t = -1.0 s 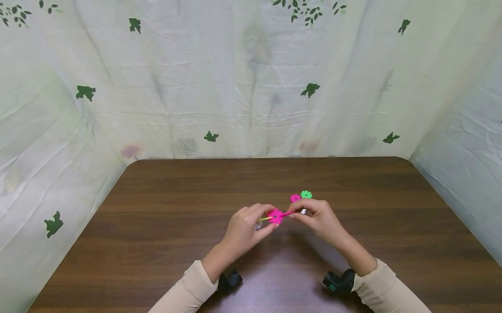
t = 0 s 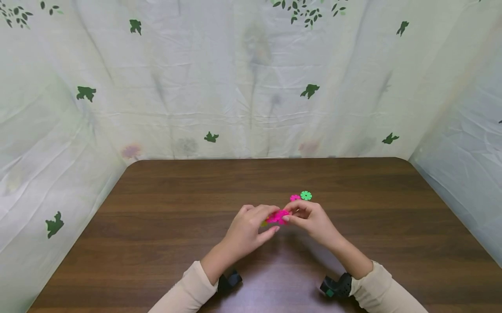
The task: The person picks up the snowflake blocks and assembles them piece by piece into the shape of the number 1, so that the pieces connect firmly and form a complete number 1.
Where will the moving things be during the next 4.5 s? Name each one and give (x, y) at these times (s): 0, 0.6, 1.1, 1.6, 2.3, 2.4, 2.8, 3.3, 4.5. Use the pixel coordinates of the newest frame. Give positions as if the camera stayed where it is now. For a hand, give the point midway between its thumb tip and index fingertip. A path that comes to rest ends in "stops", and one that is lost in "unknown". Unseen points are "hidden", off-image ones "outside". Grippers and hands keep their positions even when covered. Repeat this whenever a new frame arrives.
white snowflake block: (302, 211) (302, 211) (299, 209) (300, 210) (296, 205) (295, 205) (290, 208) (287, 213) (290, 218)
right hand: (276, 216) (282, 206) (292, 204) (294, 210) (290, 205) (289, 205) (284, 209) (282, 215) (285, 217)

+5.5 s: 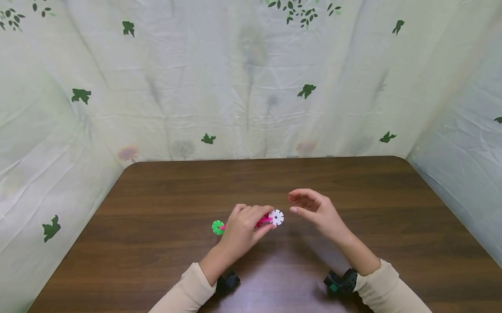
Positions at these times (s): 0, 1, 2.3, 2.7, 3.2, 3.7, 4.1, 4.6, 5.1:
green snowflake block: (303, 194) (303, 194) (310, 193) (308, 193) (295, 210) (290, 217) (288, 220) stops
right hand: (284, 202) (301, 193) (302, 191) (301, 193) (289, 212) (283, 221) stops

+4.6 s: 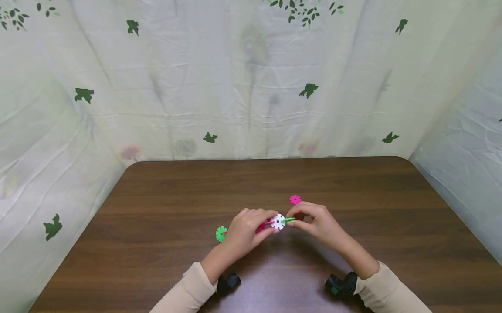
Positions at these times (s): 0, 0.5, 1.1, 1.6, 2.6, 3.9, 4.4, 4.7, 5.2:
white snowflake block: (278, 222) (277, 222) (271, 227) (269, 223) stops
green snowflake block: (288, 220) (287, 220) (281, 224) (280, 220) stops
pink snowflake block: (295, 199) (295, 199) (295, 199) (295, 199) (295, 199) (298, 204) (294, 209) (291, 213) (290, 215)
right hand: (281, 223) (283, 219) (277, 222) (285, 204) (289, 198) (290, 205) (287, 211) (286, 215) (285, 219)

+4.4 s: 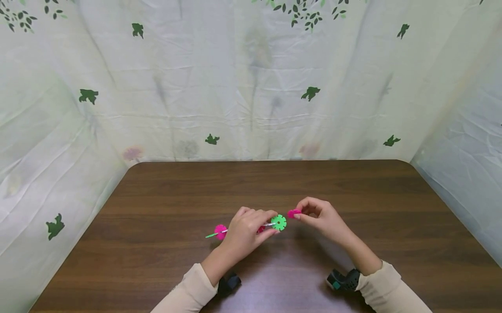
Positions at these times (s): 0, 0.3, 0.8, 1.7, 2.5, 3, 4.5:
multicolored snowflake block chain: (245, 229) (245, 228) (245, 230) (246, 232) (247, 233) (258, 225) hidden
pink snowflake block: (261, 229) (260, 228) (260, 229) (261, 230) (263, 230) (274, 220) hidden
white snowflake block: (269, 224) (268, 223) (268, 225) (269, 227) (270, 227) (284, 216) hidden
green snowflake block: (279, 223) (278, 221) (278, 223) (279, 224) (280, 223) (292, 211) hidden
pink snowflake block: (295, 213) (293, 217) (291, 219) (290, 222) (291, 222) (303, 208) hidden
right hand: (288, 215) (287, 219) (286, 222) (284, 225) (275, 222) (288, 210) unknown

